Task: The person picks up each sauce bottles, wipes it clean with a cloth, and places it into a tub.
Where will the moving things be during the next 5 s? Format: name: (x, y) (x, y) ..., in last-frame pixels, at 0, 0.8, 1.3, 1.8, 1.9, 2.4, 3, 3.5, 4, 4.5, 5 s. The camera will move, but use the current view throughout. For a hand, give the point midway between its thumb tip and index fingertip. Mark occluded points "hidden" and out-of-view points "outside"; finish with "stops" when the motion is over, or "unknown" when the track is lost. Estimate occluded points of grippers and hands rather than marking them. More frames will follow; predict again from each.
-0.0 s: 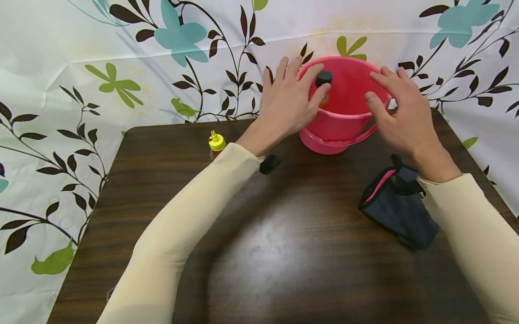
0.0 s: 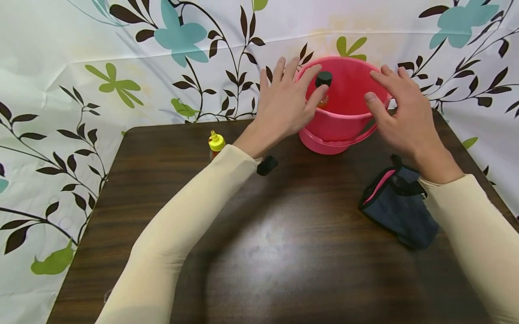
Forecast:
red sauce bottle with yellow cap: (217, 152) (217, 152) (217, 152) (223, 162) (223, 162) (224, 162) (248, 175) (274, 185) stops
left hand: (313, 76) (250, 116) (213, 134) (207, 142) (207, 142) (211, 141) (241, 153) (271, 166) (275, 172) stops
right hand: (361, 85) (329, 124) (292, 159) (266, 189) (264, 191) unknown

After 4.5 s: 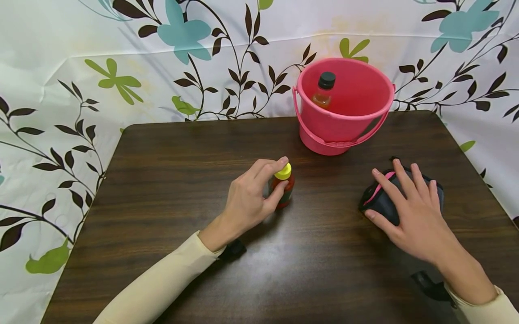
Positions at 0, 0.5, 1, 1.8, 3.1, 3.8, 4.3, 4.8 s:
dark gray and pink cloth: (403, 200) (403, 200) (403, 200) (408, 196) (423, 188) (401, 189) (392, 189) (342, 185)
right hand: (361, 193) (361, 198) (359, 200) (365, 199) (440, 164) (417, 166) (408, 164) (355, 155)

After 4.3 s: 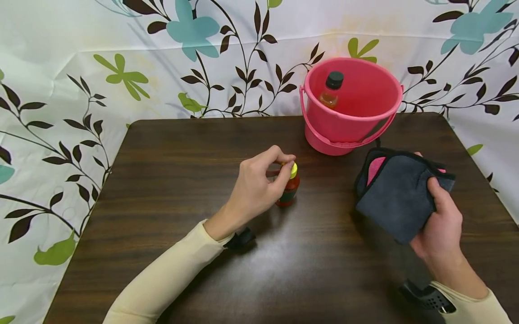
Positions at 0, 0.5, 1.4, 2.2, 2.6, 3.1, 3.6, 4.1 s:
dark gray and pink cloth: (401, 192) (353, 186) (302, 190) (300, 198) stops
right hand: (415, 166) (361, 156) (290, 158) (290, 179) (290, 178) (292, 184) (291, 187) (292, 174)

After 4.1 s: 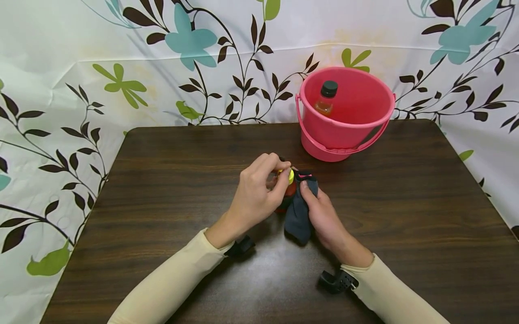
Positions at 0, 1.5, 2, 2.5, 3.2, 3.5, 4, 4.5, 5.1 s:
dark gray and pink cloth: (299, 206) (318, 174) (309, 189) (300, 196) (298, 205) (298, 207) (301, 210) (302, 203) (313, 183)
right hand: (289, 181) (322, 142) (303, 157) (289, 163) (290, 181) (291, 184) (292, 192) (292, 171) (313, 148)

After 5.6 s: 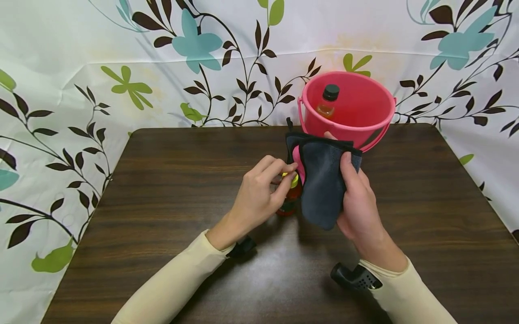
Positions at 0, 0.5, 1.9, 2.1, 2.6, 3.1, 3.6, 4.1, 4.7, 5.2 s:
dark gray and pink cloth: (321, 178) (317, 187) (298, 207) (299, 210) (300, 210) (299, 209) (303, 202) (310, 190) (318, 177) (324, 177)
right hand: (327, 144) (317, 156) (292, 182) (293, 185) (292, 187) (292, 183) (298, 168) (307, 159) (325, 146) (329, 144)

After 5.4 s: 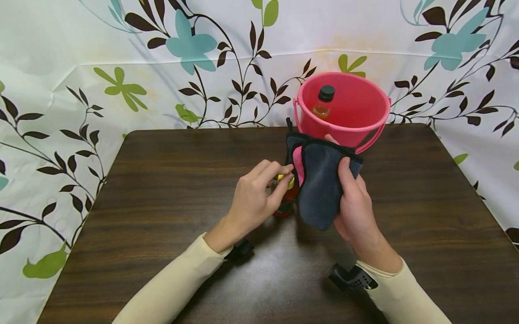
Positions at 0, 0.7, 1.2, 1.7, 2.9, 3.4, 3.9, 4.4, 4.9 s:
dark gray and pink cloth: (321, 179) (322, 182) (319, 184) (308, 190) (292, 206) (293, 209) (296, 210) (296, 209) (298, 201)
right hand: (327, 147) (325, 149) (320, 152) (301, 158) (283, 182) (285, 189) (285, 187) (285, 181) (290, 167)

